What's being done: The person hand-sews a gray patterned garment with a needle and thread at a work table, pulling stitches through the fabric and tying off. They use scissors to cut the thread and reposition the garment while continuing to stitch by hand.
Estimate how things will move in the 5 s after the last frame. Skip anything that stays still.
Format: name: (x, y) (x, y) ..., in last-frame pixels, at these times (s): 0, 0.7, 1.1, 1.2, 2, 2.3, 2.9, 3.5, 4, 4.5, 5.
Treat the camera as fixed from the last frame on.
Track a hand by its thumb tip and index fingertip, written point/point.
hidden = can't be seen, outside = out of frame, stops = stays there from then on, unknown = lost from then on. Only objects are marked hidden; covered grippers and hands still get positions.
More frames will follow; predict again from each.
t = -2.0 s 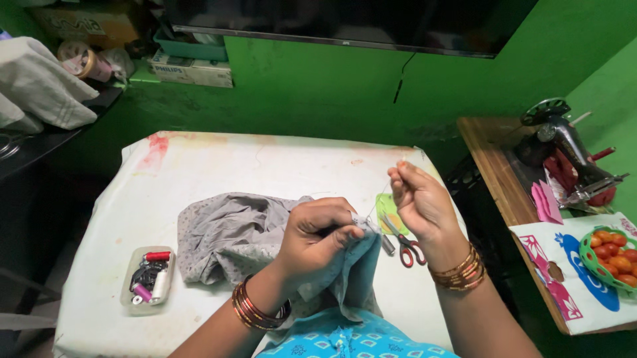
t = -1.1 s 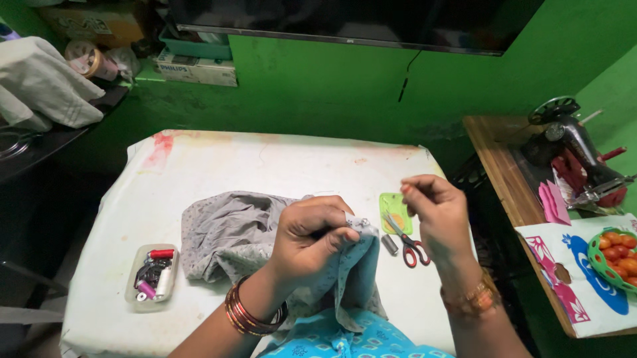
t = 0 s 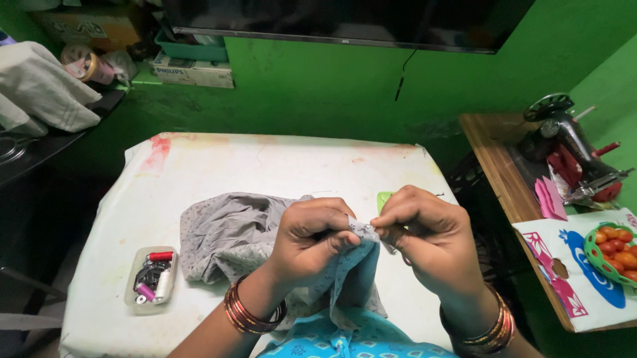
sewing needle with thread: (369, 225) (434, 174) (458, 203) (455, 204) (436, 205) (386, 173) (404, 222) (385, 232) (383, 234) (380, 233) (386, 237)
left hand: (356, 241)/(354, 240) (351, 232)/(348, 235) (342, 226)/(342, 231) (341, 225)/(341, 231) (365, 300)/(361, 306) (375, 252)/(375, 257) (364, 221)/(363, 218) (371, 234)/(371, 227) (365, 232)/(369, 228) (364, 244)/(369, 236) (362, 233)/(370, 228)
right hand: (382, 234)/(376, 226) (450, 179)/(447, 178) (458, 202)/(456, 201) (454, 205)/(452, 203) (438, 202)/(441, 198) (392, 175)/(387, 173) (410, 240)/(402, 230) (398, 249)/(397, 236) (394, 251)/(391, 240) (390, 248)/(389, 237) (396, 251)/(396, 242)

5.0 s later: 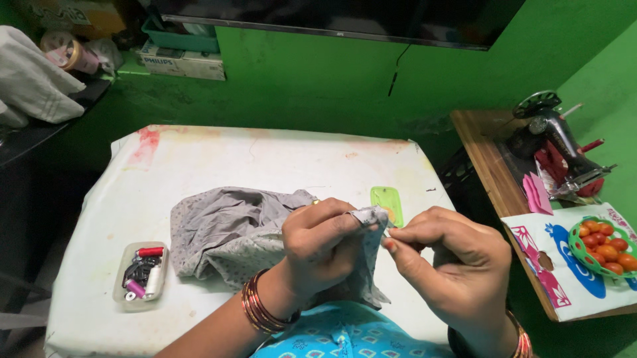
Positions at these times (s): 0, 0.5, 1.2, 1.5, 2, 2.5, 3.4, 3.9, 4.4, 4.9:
sewing needle with thread: (384, 231) (384, 233) (379, 229) (376, 227) (377, 220) (374, 203) (378, 206) (381, 210) (386, 216) (397, 229)
left hand: (359, 227)/(368, 222) (360, 228)/(369, 223) (357, 231)/(364, 223) (363, 240)/(365, 229) (359, 246)/(368, 235) (367, 249)/(369, 242) (367, 248)/(363, 245) (372, 249)/(365, 243) (373, 229)/(377, 221) (375, 225)/(378, 220)
right hand: (394, 245)/(394, 236) (391, 246)/(392, 238) (385, 243)/(385, 236) (383, 240)/(385, 235) (382, 236)/(382, 216) (388, 198)/(383, 206) (378, 207)/(377, 205) (365, 222)/(355, 228) (385, 225)/(373, 215) (406, 241)/(408, 229)

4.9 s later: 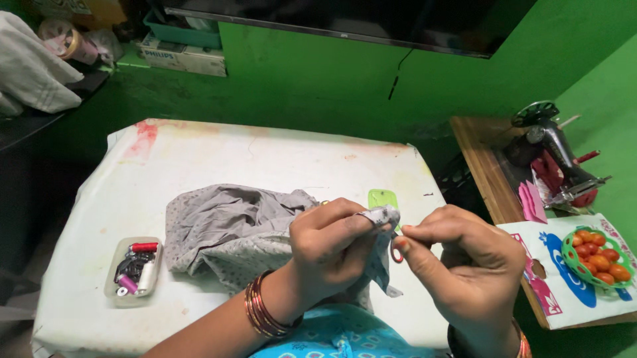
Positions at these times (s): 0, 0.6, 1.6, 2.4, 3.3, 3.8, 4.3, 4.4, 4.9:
sewing needle with thread: (396, 233) (389, 232) (382, 230) (380, 217) (371, 178) hidden hidden hidden (371, 250)
left hand: (375, 227)/(379, 223) (370, 231)/(375, 227) (360, 235)/(367, 227) (356, 238)/(366, 230) (364, 248)/(364, 247) (366, 253)/(364, 249) (369, 252)/(368, 253) (367, 247)/(367, 245) (363, 218)/(363, 216)
right hand: (405, 245)/(407, 233) (401, 250)/(398, 238) (392, 245)/(390, 235) (385, 227)/(385, 214) (378, 179)/(373, 180) (363, 210)/(349, 215) (347, 217)/(339, 216) (352, 196)/(349, 196) (380, 258)/(371, 248)

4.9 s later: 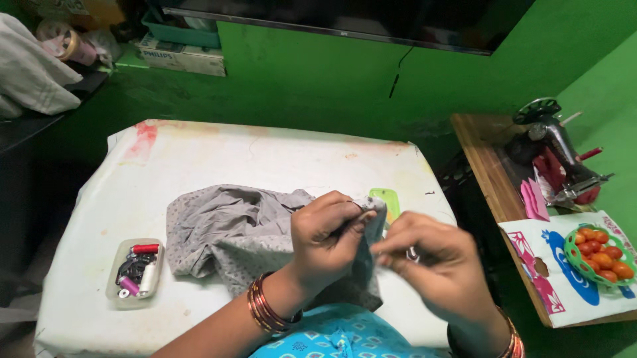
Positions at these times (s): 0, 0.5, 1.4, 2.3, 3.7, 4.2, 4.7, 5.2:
gray patterned garment: (265, 242) (265, 245) (267, 247) (272, 245) (278, 252) (277, 252) (271, 250) (278, 252)
sewing needle with thread: (372, 251) (386, 228) (378, 218) (393, 166) (463, 191) (421, 182) (376, 175) hidden
left hand: (364, 218)/(365, 216) (365, 227)/(369, 221) (362, 237)/(366, 229) (351, 248)/(356, 248) (285, 245)/(284, 241) (295, 252)/(276, 258) (286, 273)/(287, 272) (282, 250)/(279, 251)
right hand: (382, 259)/(372, 249) (396, 240)/(396, 230) (379, 233)/(388, 213) (391, 166)/(388, 170) (459, 187)/(460, 188) (420, 182)/(422, 177) (374, 174)/(372, 172) (383, 232)/(389, 233)

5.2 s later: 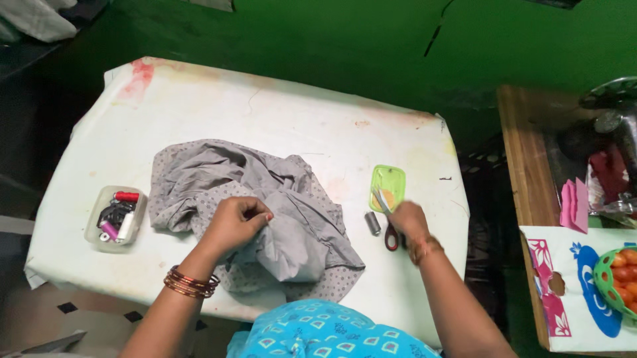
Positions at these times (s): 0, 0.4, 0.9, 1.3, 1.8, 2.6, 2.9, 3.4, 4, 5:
gray patterned garment: (261, 221) (261, 222) (256, 220) (252, 218) (250, 216) (252, 217) (253, 220) (255, 223) (261, 224) (266, 242)
sewing needle with thread: hidden hidden hidden hidden hidden hidden hidden (244, 148) (219, 141) hidden
scissors with red and black handles: (390, 221) (393, 216) (367, 241) (345, 240) (335, 237) (336, 244) (366, 228) (422, 236) (417, 241) (417, 241)
left hand: (268, 218)/(266, 218) (281, 201)/(281, 204) (291, 190)/(291, 194) (299, 187)/(299, 190) (310, 191)/(309, 196) (315, 197)/(314, 201) (298, 178)/(300, 183) (242, 143)/(243, 149) (201, 133)/(208, 136) (226, 222)/(224, 217)
right hand: (389, 211)/(396, 213) (394, 228)/(402, 225) (381, 253)/(387, 239) (374, 257)/(378, 241) (376, 256)/(377, 237) (364, 258)/(373, 241) (392, 243)/(397, 231) (418, 241)/(426, 241) (310, 211)/(317, 213) (398, 216)/(392, 199)

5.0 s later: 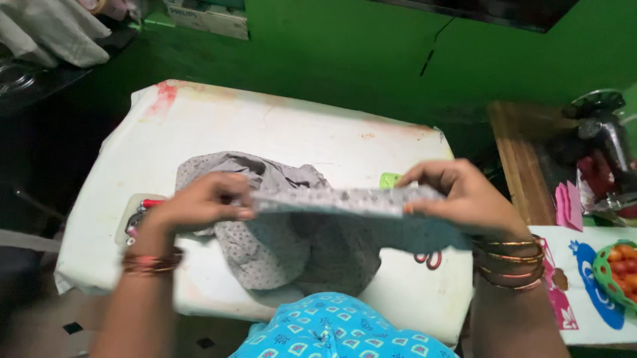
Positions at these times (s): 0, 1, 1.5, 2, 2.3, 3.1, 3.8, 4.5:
gray patterned garment: (299, 227) (279, 236) stops
sewing needle with thread: hidden hidden hidden (323, 158) (346, 179) (340, 184) (335, 185) (362, 204)
left hand: (251, 221)/(248, 218) (243, 186)/(243, 184) (214, 114)/(219, 116) (312, 152)/(318, 162) (337, 172)/(339, 179) (333, 173)/(332, 183) (333, 175)/(329, 181) (338, 180)/(325, 177)
right hand: (411, 208)/(404, 194) (368, 218)/(377, 216) (329, 302)/(343, 303) outside (369, 200)/(375, 181) (341, 198)/(349, 198) (338, 207)/(338, 213) (367, 208)/(368, 211)

